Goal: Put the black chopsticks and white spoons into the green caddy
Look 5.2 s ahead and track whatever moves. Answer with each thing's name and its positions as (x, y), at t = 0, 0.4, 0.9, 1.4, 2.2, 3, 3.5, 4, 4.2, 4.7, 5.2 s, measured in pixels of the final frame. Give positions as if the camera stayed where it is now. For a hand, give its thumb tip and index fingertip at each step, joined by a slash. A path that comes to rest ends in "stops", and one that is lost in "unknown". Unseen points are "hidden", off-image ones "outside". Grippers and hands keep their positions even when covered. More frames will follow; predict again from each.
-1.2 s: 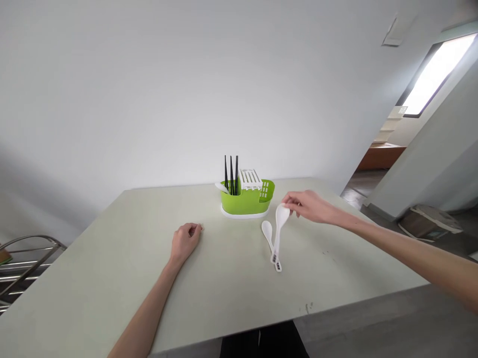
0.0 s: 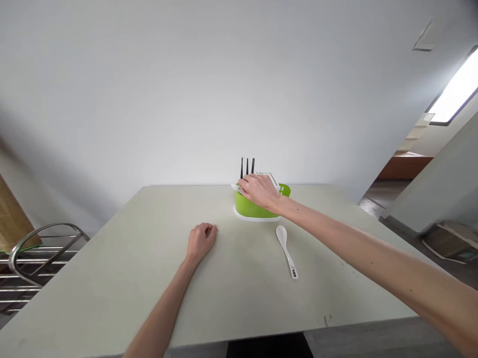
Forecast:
white plastic spoon: (286, 250) (286, 250) (286, 250) (286, 248) (252, 187) (239, 189) hidden hidden hidden hidden hidden
green utensil caddy: (261, 203) (261, 203) (261, 203) (261, 203) (261, 203) (261, 203) (261, 203) (261, 203) (262, 200) (275, 198) (297, 193)
right hand: (245, 187)/(244, 189) (241, 190)/(238, 189) (260, 198)/(253, 199) (280, 231)/(287, 228) (251, 180)/(251, 182) (244, 195)/(244, 191) (244, 200)/(242, 192) (273, 221)/(277, 202) (274, 221)/(276, 202) (289, 216)/(291, 198) (310, 212)/(313, 194)

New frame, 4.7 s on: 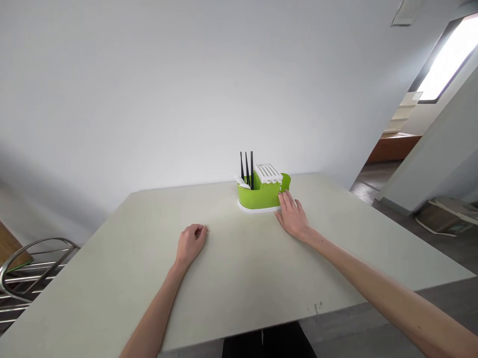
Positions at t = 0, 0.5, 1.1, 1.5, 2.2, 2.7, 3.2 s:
green utensil caddy: (262, 193) (285, 186) stops
left hand: (205, 228)/(206, 233) (204, 227)/(204, 233) (195, 229)/(195, 235) (193, 236)/(194, 242) (192, 235)/(193, 241) (194, 235)/(194, 243) (194, 224)/(193, 230)
right hand: (278, 210)/(279, 192) (299, 203)/(301, 185) (304, 202)/(304, 185) (307, 215)/(310, 206) (310, 227)/(312, 218) (314, 230)/(314, 221) (313, 234)/(313, 221)

